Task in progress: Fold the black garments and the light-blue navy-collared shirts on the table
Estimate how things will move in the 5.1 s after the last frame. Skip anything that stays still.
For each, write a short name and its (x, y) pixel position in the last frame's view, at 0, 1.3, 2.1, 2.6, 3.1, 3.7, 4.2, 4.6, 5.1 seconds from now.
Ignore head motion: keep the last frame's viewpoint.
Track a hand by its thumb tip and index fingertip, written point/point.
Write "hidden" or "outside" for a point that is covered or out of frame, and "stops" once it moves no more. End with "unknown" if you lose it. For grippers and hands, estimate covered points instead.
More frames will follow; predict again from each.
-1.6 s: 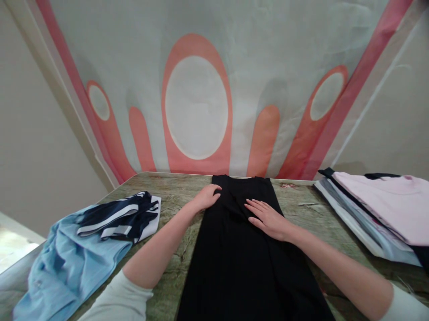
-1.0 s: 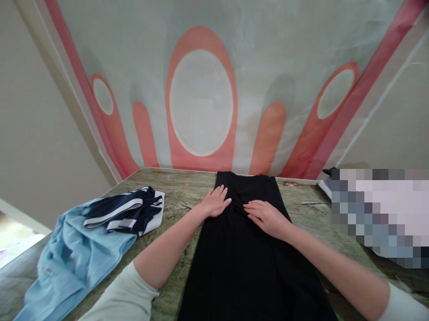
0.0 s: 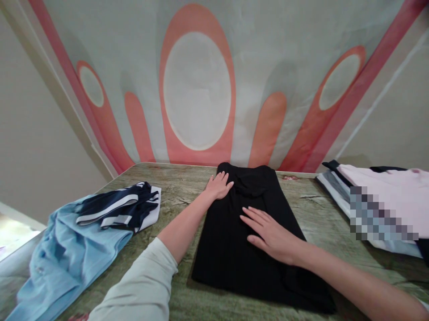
black shirt: (249, 214) (257, 203) (257, 205) (257, 206) (257, 206) (257, 205) (259, 205) stops
left hand: (233, 182)/(228, 174) (239, 202)/(238, 190) (223, 208)/(226, 197) (228, 215)/(237, 207) (233, 224)/(242, 212) (245, 238)/(253, 219) (246, 243)/(254, 218) (253, 268)/(261, 228) (258, 270)/(263, 228)
right hand: (252, 240)/(240, 218) (283, 207)/(275, 200) (248, 237)/(245, 240) (253, 253)/(240, 251) (263, 240)/(259, 241) (297, 234)/(294, 227) (312, 254)/(296, 244) (318, 247)/(307, 238) (299, 219)/(290, 214)

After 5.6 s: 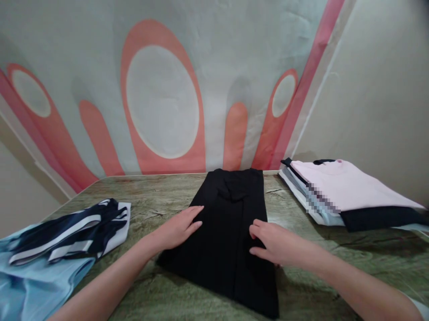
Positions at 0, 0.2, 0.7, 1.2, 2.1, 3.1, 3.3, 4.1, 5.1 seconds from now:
black shirt: (227, 218) (222, 224) (212, 228) (216, 233) (220, 231) (213, 222) (213, 222) (214, 220) (213, 209)
left hand: (202, 223)/(206, 208) (195, 218)/(200, 209) (152, 222)/(157, 220) (141, 242)/(155, 230) (146, 236)/(151, 236) (146, 218)/(147, 213) (148, 224)/(147, 214) (164, 245)/(165, 250) (153, 253)/(152, 257)
right hand: (254, 249)/(254, 241) (237, 273)/(237, 262) (243, 175)/(243, 176) (240, 174)/(244, 176) (245, 173)/(247, 174) (265, 184)/(268, 186) (271, 186)/(271, 186) (271, 186)/(273, 188) (266, 186)/(268, 187)

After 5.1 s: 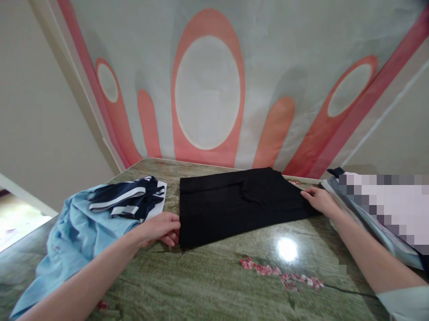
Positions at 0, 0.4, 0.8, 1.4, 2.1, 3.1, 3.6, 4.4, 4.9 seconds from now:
black shirt: (241, 203) (243, 204) (243, 204) (242, 205) (241, 205) (241, 215) (242, 216) (268, 230) (266, 230)
left hand: (186, 229)/(184, 233) (185, 229)/(177, 235) (188, 247)/(183, 254) (189, 245)/(183, 253) (196, 232)/(199, 224) (229, 312)/(241, 275) (202, 220)/(207, 210) (247, 219)/(253, 211) (253, 210)/(252, 195)
right hand: (302, 193)/(303, 195) (305, 194)/(308, 197) (306, 197)/(309, 197) (309, 199)/(314, 202) (292, 191)/(290, 183) (283, 193)/(281, 183) (281, 199)/(286, 192) (285, 197)/(282, 185) (270, 212)/(265, 196)

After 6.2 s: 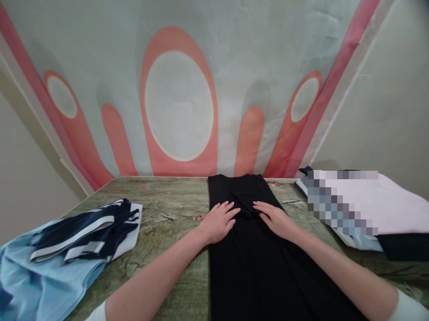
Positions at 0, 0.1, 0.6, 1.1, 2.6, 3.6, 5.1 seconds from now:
black shirt: (249, 235) (249, 235) (249, 234) (249, 234) (243, 235) (247, 234) (240, 233)
left hand: (235, 222)/(241, 210) (235, 221)/(241, 211) (236, 221)/(242, 212) (236, 221)/(244, 213) (213, 189)/(213, 182) (240, 195)/(237, 192) unknown
right hand: (261, 214)/(252, 208) (261, 213)/(252, 208) (263, 201)/(261, 206) (262, 201)/(263, 209) (266, 182)/(260, 177) (263, 179)/(260, 176) (261, 183)/(258, 184)

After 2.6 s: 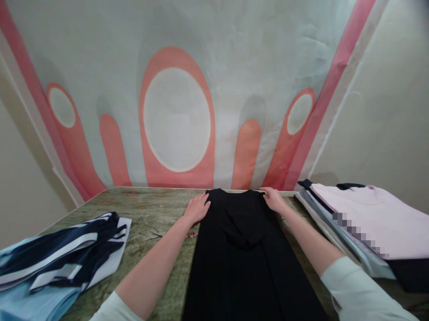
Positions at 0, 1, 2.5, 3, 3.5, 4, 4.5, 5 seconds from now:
left hand: (210, 202)/(210, 195) (237, 210)/(235, 207) unknown
right hand: (265, 196)/(259, 190) (262, 192)/(259, 189) (260, 196)/(257, 197) (254, 197)/(251, 195) (230, 219)/(226, 212) (229, 220)/(225, 207) (230, 220)/(225, 207) (230, 214)/(225, 205)

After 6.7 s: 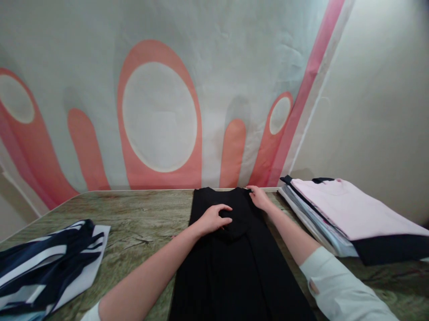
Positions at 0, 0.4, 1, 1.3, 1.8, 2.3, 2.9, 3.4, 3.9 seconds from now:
left hand: (232, 221)/(232, 210) (232, 227)/(231, 204) (231, 223)/(227, 204) (225, 211)/(223, 204) (219, 208)/(221, 205) (217, 209)/(218, 203) (211, 208)/(210, 199) (219, 245)/(219, 225) (220, 255)/(224, 233)
right hand: (250, 193)/(244, 188) (251, 191)/(249, 189) (254, 187)/(252, 187) (244, 198)/(242, 192) (240, 204)/(241, 194) (231, 215)/(229, 203) (231, 216)/(228, 204) (234, 213)/(231, 201) (239, 207)/(237, 200)

